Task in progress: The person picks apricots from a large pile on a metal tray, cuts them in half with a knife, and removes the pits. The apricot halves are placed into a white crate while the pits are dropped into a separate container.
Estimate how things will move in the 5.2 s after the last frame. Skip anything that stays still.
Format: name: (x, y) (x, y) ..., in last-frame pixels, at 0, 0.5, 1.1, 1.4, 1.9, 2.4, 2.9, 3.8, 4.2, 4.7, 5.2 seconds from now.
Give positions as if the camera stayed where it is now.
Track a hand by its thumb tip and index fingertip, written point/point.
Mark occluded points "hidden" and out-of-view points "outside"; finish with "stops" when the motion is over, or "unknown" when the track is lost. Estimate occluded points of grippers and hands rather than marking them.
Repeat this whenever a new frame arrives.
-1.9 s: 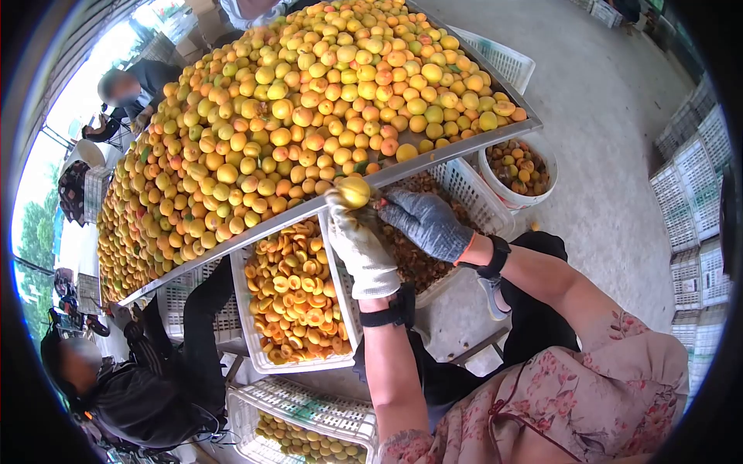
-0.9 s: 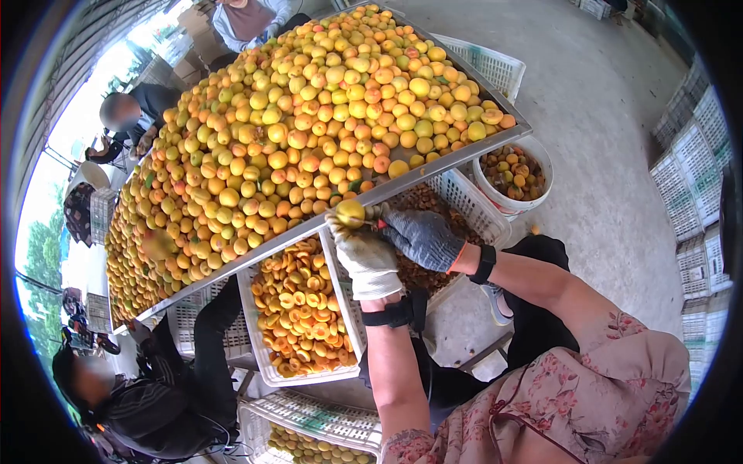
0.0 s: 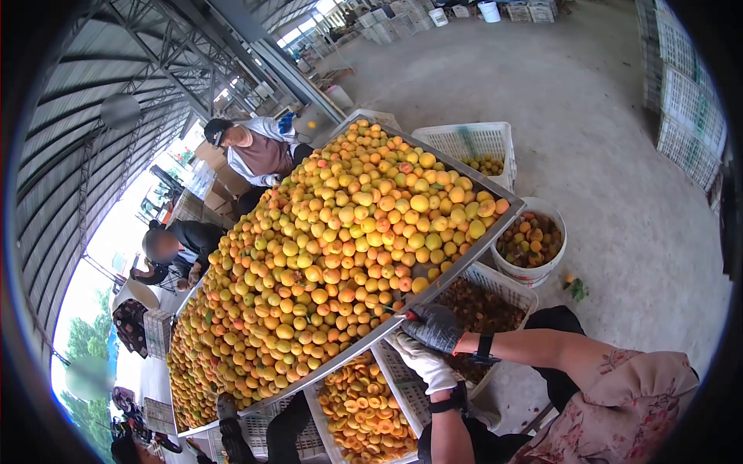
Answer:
curved knife with red handle: (407, 314) (408, 325) (406, 333) (410, 334) (412, 349) (406, 351) (403, 377) (393, 334) (398, 356) stops
left hand: (400, 332)/(400, 322) (406, 331)/(414, 318) (410, 336)/(418, 325) (408, 336)/(415, 324) (408, 347)/(430, 344) (394, 351)/(421, 334) (397, 361)/(425, 343) (383, 367)/(364, 350) (370, 371)/(353, 355) (367, 369)/(356, 355) (365, 367)/(366, 351)
right hand: (404, 322)/(409, 319) (406, 329)/(410, 321) (408, 341)/(406, 329) (406, 343)/(405, 328) (411, 354)/(408, 340) (404, 356)/(403, 343) (403, 376)/(398, 368) (389, 354)/(389, 347) (405, 367)/(400, 353) stops

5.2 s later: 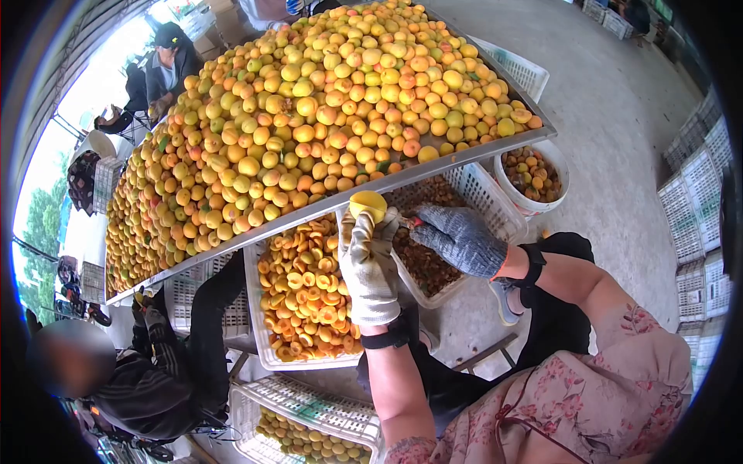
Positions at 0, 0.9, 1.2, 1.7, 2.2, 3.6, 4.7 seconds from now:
curved knife with red handle: (410, 222) (407, 211) (406, 211) (405, 211) (427, 193) (379, 213) (452, 130)
yellow apricot: (367, 206) (374, 197) (378, 199) (378, 196) (358, 205) (320, 250) (407, 209)
yellow apricot half: hidden hidden hidden hidden hidden (396, 243) (402, 195)
left hand: (362, 217)/(365, 198) (357, 208)/(366, 187) (360, 205)/(366, 187) (358, 207)/(372, 191) (338, 211)/(359, 202) (280, 250)/(323, 227) (375, 198)/(398, 186)
right hand: (416, 235)/(415, 219) (412, 225)/(411, 213) (410, 223)/(407, 209) (408, 226)/(408, 212) (413, 216)/(416, 207) (378, 219)/(374, 224) (441, 136)/(425, 138)

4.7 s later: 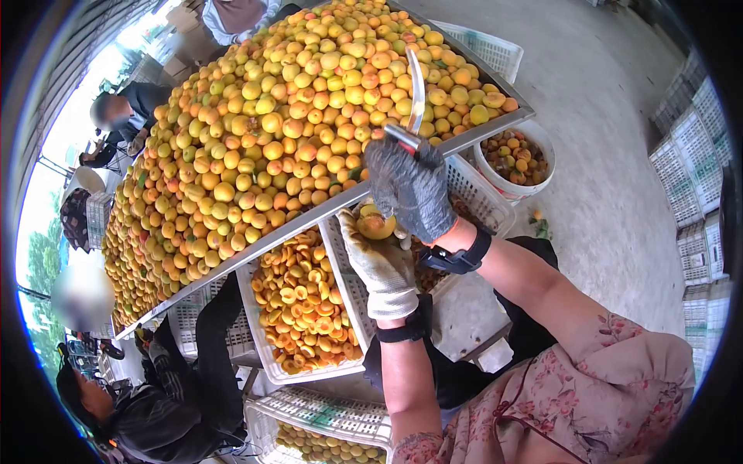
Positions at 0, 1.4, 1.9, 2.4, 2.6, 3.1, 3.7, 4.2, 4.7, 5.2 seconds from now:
curved knife with red handle: (405, 138) (425, 125) (421, 124) (382, 133) (341, 168) (350, 154) (380, 118) (415, 120) (420, 128) (422, 125)
yellow apricot: (375, 223) (378, 217) (376, 220) (386, 227) (387, 232) (393, 230) (396, 221) (380, 220) (374, 216) (377, 213)
left hand: (340, 216)/(363, 200) (347, 210)/(366, 196) (344, 211)/(365, 200) (349, 211)/(376, 218) (350, 213)/(375, 218) (362, 212)/(376, 201) (363, 203)/(391, 209) (348, 213)/(378, 196) (345, 219)/(367, 198) (353, 219)/(359, 194)
right hand: (393, 148)/(377, 151) (399, 128)/(401, 143) (397, 127)/(403, 150) (372, 141)/(358, 132) (324, 190)/(320, 178) (324, 181)/(324, 176) (365, 127)/(354, 136) (385, 126)/(386, 141) (388, 135)/(382, 145) (408, 134)/(387, 136)

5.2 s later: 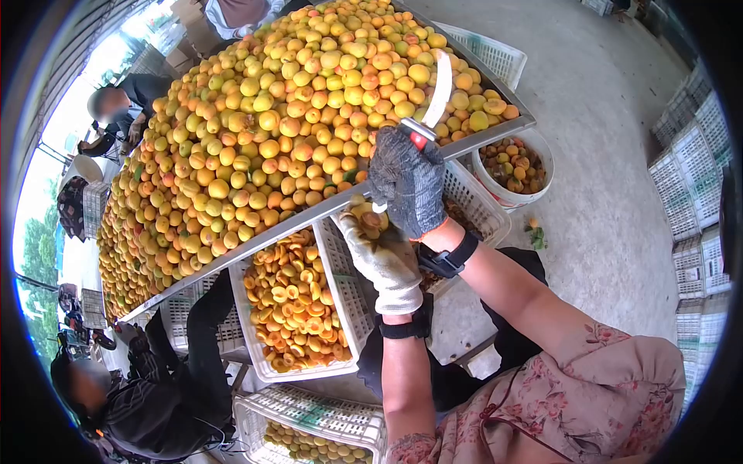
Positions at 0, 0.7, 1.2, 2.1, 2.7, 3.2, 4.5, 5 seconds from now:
curved knife with red handle: (419, 132) (423, 150) (401, 155) (421, 140) (422, 134) (445, 115) (378, 161) (346, 202)
yellow apricot: (369, 219) (377, 216) (380, 227) (376, 224) (375, 227) (378, 208) (383, 239) (387, 241)
left hand: (345, 224)/(352, 199) (344, 216)/(358, 196) (359, 219)/(365, 196) (343, 211)/(371, 204) (344, 217)/(363, 201) (346, 207)/(367, 191) (355, 219)/(371, 205) (353, 215)/(363, 200)
right hand: (404, 141)/(382, 142) (394, 150)/(389, 149) (384, 160)/(368, 155) (400, 138)/(390, 148) (404, 142)/(392, 159) (416, 114)/(424, 143) (358, 187)/(358, 190) (324, 225)/(323, 208)

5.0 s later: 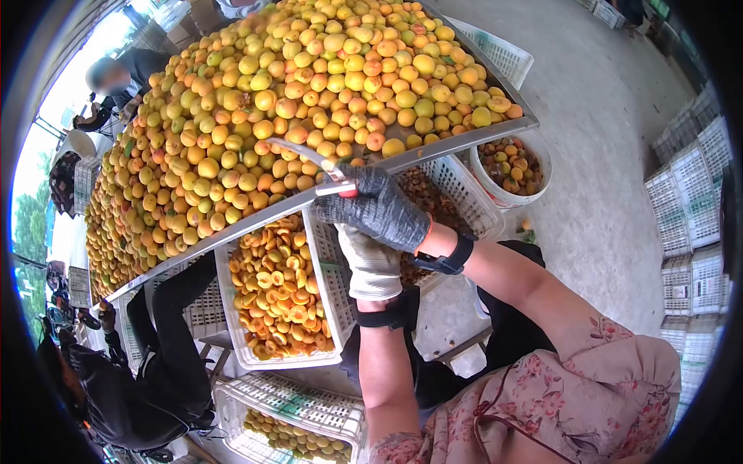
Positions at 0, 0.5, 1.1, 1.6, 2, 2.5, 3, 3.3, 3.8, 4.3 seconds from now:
curved knife with red handle: (340, 189) (370, 165) (334, 238) (361, 216) (367, 195) (347, 283) (343, 281) (341, 280) (336, 278) (283, 253)
yellow apricot: (380, 233) (383, 235) (362, 231) (345, 228) (315, 246) hidden hidden hidden hidden hidden
left hand: (346, 203)/(357, 188) (358, 201)/(375, 191) (345, 204)/(369, 197) (308, 209)/(342, 198) (274, 233)/(304, 225) (249, 350)/(263, 309) (265, 346)/(292, 327) (264, 354)/(292, 329) (294, 363)/(292, 339) (343, 256)/(358, 229)
right hand: (316, 212)/(315, 194) (333, 204)/(339, 194) (319, 249)/(331, 236) (355, 231)/(355, 207) (362, 215)/(362, 192) (343, 293)/(348, 291) (349, 260)/(358, 259) (349, 272)/(357, 269) (347, 313)/(342, 311) (311, 268)/(311, 265)

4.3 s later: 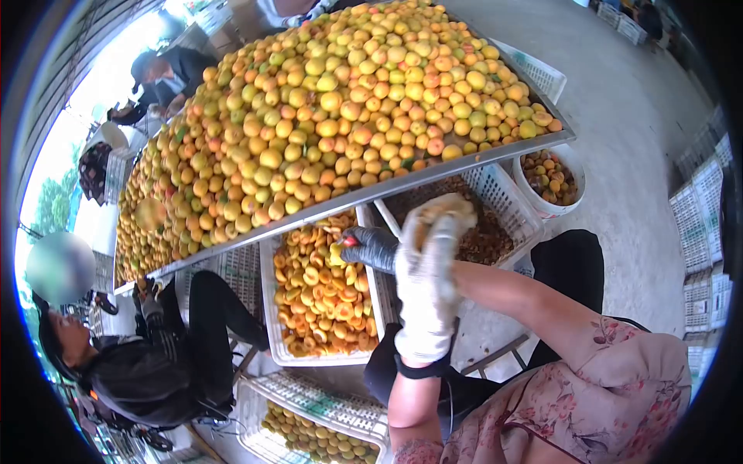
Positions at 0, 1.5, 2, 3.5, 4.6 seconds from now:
curved knife with red handle: (348, 241) (434, 192) (448, 199) (444, 188) (472, 150)
red-orange apricot: hidden (392, 188) (412, 175) (426, 173) (435, 193)
left hand: (443, 221)/(452, 202) (375, 199)/(388, 177) (404, 188)/(404, 168) (415, 177)/(424, 168) (417, 199)/(429, 176)
right hand: (376, 256)/(375, 255) (445, 202)/(439, 190) (457, 203)/(447, 211) (449, 195)/(444, 191) (484, 166)/(466, 171)

